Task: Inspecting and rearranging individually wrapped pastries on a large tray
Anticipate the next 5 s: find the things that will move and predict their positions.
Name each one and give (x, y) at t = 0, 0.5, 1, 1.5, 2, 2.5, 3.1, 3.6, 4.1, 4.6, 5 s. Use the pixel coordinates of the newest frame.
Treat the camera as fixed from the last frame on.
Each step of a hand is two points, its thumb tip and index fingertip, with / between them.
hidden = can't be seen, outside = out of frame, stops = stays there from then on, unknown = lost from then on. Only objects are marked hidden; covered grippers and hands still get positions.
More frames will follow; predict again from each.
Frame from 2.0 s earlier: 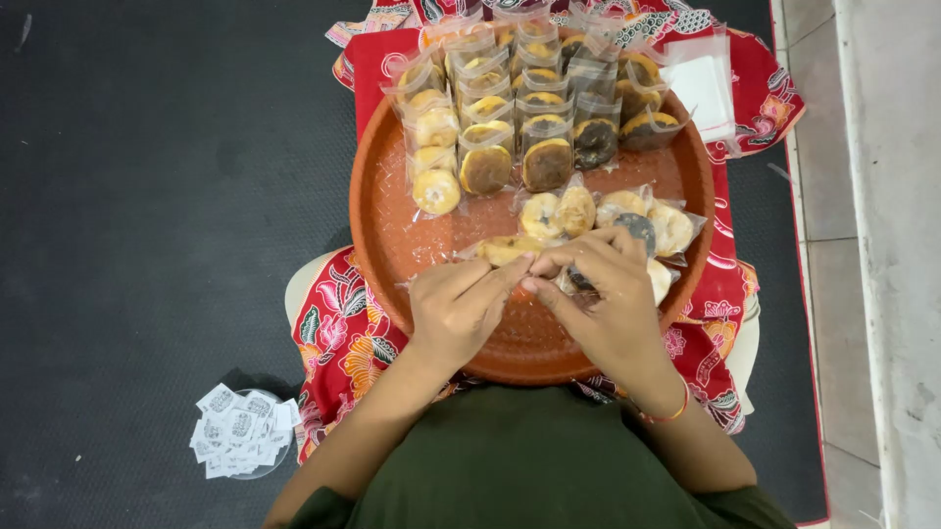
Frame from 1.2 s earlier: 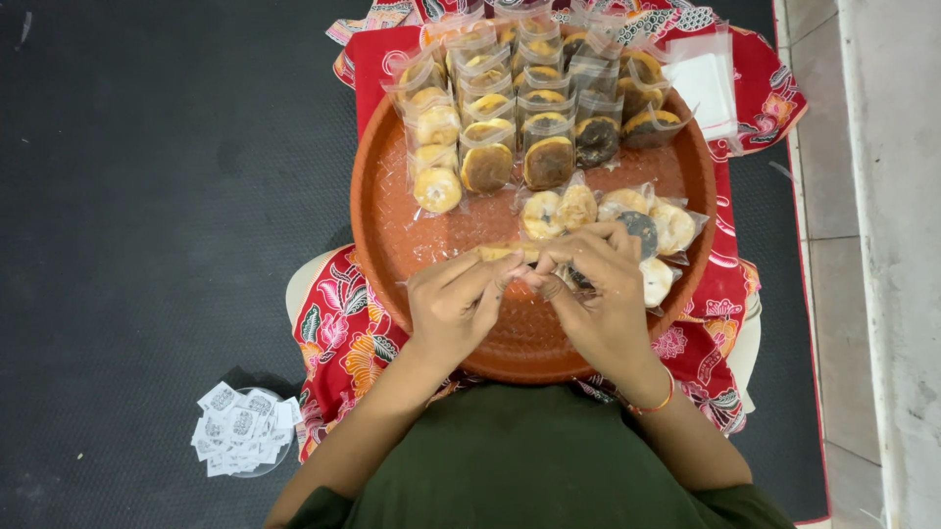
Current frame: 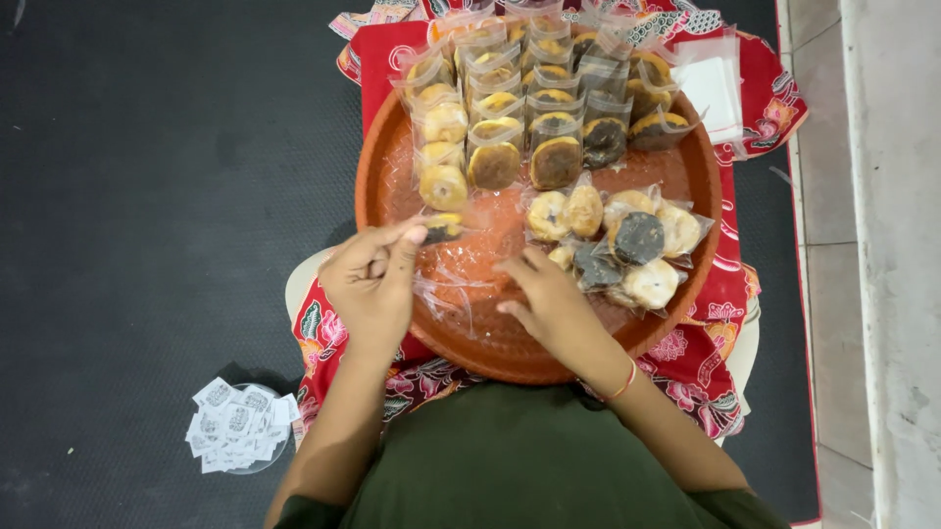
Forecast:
wrapped chocolate-topped donut: (440, 228) (499, 234) (511, 257) (513, 258) (514, 256) (518, 242) (520, 239) (525, 238) (528, 242) (520, 264) (551, 309)
left hand: (423, 231)/(418, 221) (498, 257)/(494, 248) (487, 253)/(489, 246) (488, 254)/(492, 248) (483, 248)/(490, 246) (489, 252)/(490, 254) (491, 270)/(492, 268) (485, 270)/(494, 286) (492, 267)/(477, 287) (528, 298)/(516, 274) (523, 292)/(540, 282)
right hand: (500, 309)/(494, 272) (502, 260)/(513, 197) (526, 269)/(526, 250) (530, 265)/(541, 260) (545, 252)/(549, 249) (564, 247)/(557, 251) (559, 257)/(557, 268) (563, 252)/(564, 277) (559, 262)/(575, 283) (545, 296)/(575, 304) (551, 273)/(546, 235)

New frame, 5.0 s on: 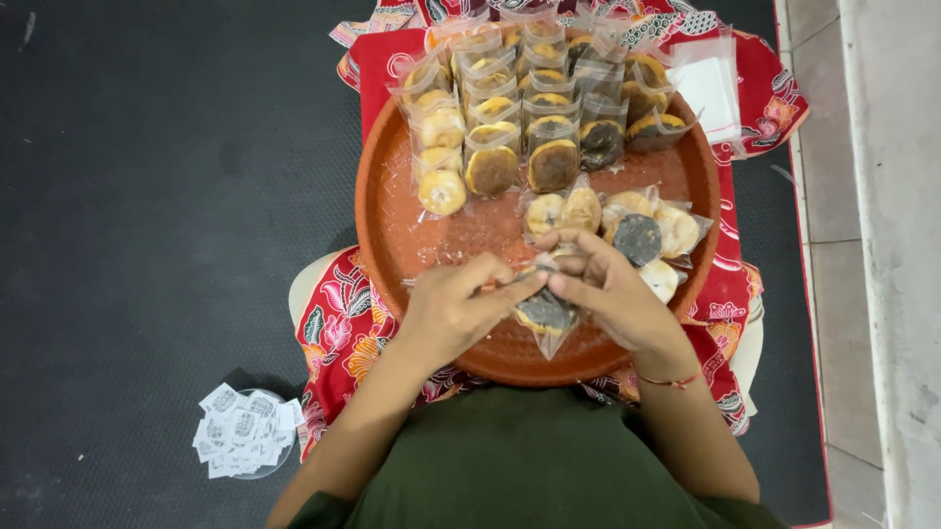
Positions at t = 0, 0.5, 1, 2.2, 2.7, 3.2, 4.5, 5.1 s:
wrapped chocolate-topped donut: (545, 312) (699, 251) (684, 256) stops
wrapped chocolate-topped donut: (656, 131) (656, 131) (656, 131) (534, 288) (525, 288) (522, 287) (510, 264) (510, 273)
left hand: (520, 294)/(536, 285) (487, 279)/(493, 266) (483, 284)/(488, 272) (542, 310)/(527, 287) (532, 306)/(523, 268) (529, 303)/(519, 264) (507, 293)/(496, 254) (517, 295)/(505, 275)
right hand: (547, 275)/(543, 237) (720, 251)/(731, 226) (714, 178)/(732, 128) (549, 304)/(550, 271) (541, 302)/(551, 298) (535, 300)/(530, 289) (513, 290)/(525, 287) (620, 244)/(610, 246)

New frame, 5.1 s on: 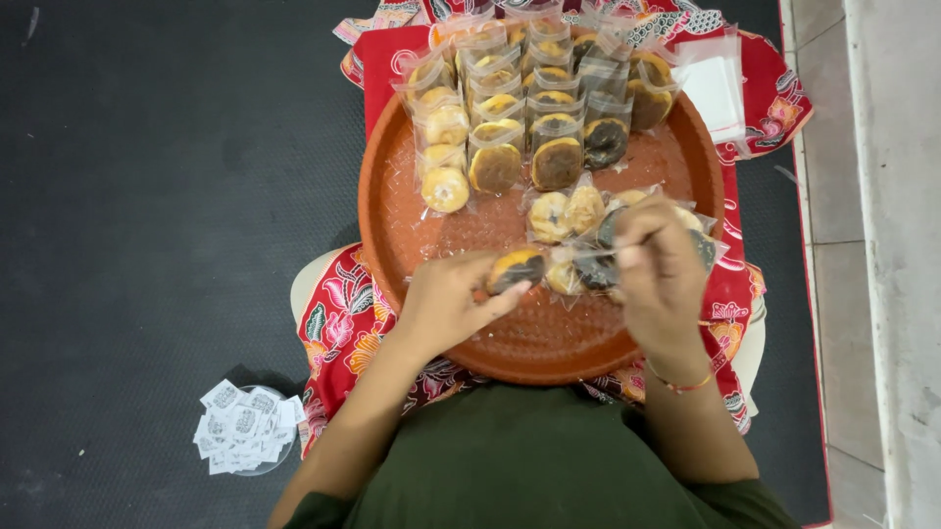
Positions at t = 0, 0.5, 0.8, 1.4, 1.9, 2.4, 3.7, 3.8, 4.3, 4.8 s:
wrapped chocolate-topped donut: (516, 270) (446, 238) (485, 264) (515, 285) (507, 259) (515, 253) (526, 244) (517, 250) (560, 311) (684, 165)
left hand: (522, 293)/(510, 273) (458, 254)/(434, 265) (487, 279)/(463, 294) (507, 266)/(481, 286) (487, 243)/(489, 253) (494, 248)/(496, 255) (467, 251)/(491, 219) (512, 270)/(517, 230) (528, 302)/(544, 277) (481, 276)/(486, 256)
right hand: (626, 242)/(617, 244) (527, 287)/(510, 276) (537, 256)/(538, 197) (545, 270)/(551, 277) (540, 254)/(541, 237) (560, 240)/(555, 249) (551, 276)/(571, 282) (537, 285)/(567, 290) (560, 277)/(552, 224) (706, 157)/(716, 132)

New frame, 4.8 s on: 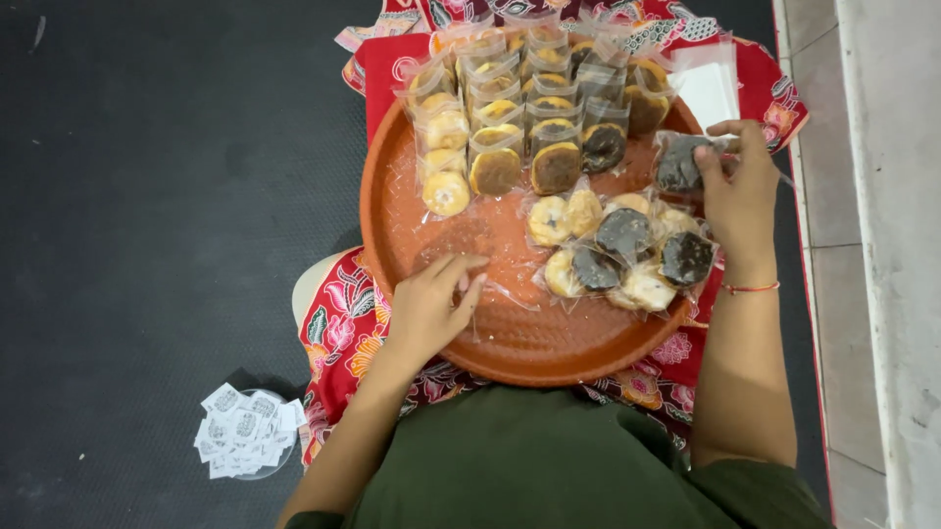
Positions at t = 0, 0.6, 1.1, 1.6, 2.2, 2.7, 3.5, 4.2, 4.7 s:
wrapped chocolate-topped donut: (603, 147) (603, 147) (601, 154) (559, 210) (498, 256) (492, 250) (493, 253) (504, 256) (495, 258)
left hand: (478, 280)/(483, 260) (480, 285)/(480, 274) (476, 284)/(478, 275) (509, 302)/(489, 252) (513, 280)/(505, 242) (491, 266)/(493, 247) (479, 257)/(492, 264) (488, 266)/(494, 279) (487, 270)/(496, 281)
right hand: (703, 158)/(712, 133) (686, 171)/(700, 155) (626, 148)/(635, 137) (580, 213)/(589, 220) (514, 251)/(516, 245) (516, 247)/(517, 252) (513, 255)/(502, 260) (505, 274)/(501, 264) (504, 287)/(509, 278)

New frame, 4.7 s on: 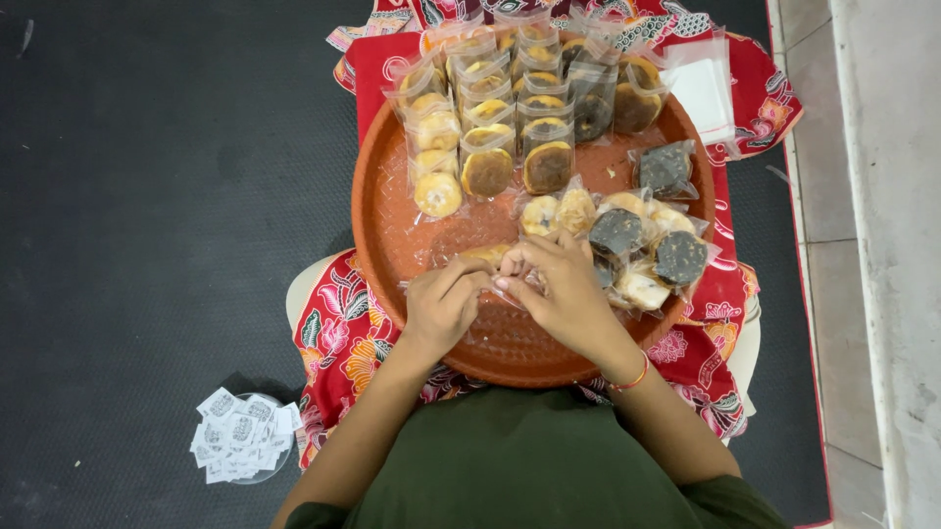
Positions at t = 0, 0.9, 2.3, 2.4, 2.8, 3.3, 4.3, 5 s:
wrapped chocolate-topped donut: (487, 259) (496, 268) (496, 302) (495, 297) (508, 279) (514, 281) (509, 269) (513, 260)
left hand: (481, 271)/(490, 282) (491, 273)/(501, 273) (476, 281)/(489, 257) (477, 278)/(489, 250) (483, 259)/(483, 258) (490, 264)/(491, 262) (487, 253)/(483, 258) (490, 250)/(481, 265)
right hand: (499, 288)/(503, 280) (505, 282)/(511, 287) (521, 290)/(518, 287) (522, 283)/(527, 280) (525, 279)/(532, 283) (526, 278)/(535, 281) (537, 254)/(540, 256) (546, 251)/(546, 259)

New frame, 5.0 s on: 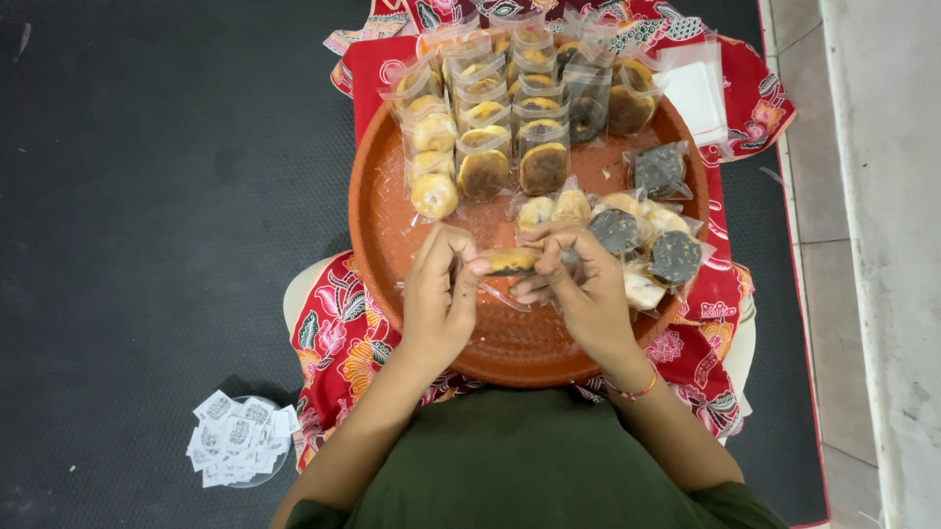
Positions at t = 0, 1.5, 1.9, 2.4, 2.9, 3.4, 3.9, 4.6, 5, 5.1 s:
wrapped chocolate-topped donut: (509, 262) (519, 239) (513, 251) (511, 266) (532, 290) (517, 250) (507, 260) stops
left hand: (486, 252)/(477, 267) (487, 256)/(469, 277) (506, 276)/(501, 234) (525, 297)/(499, 279) (517, 294)/(516, 279) (468, 263)/(457, 227) (469, 272)/(469, 256) stops
right hand: (542, 253)/(541, 261) (552, 260)/(572, 278) (537, 269)/(566, 287) (553, 263)/(570, 245) (554, 253)/(526, 238) (536, 241)/(551, 203) (526, 255)/(542, 220) (526, 257)/(540, 226) stops

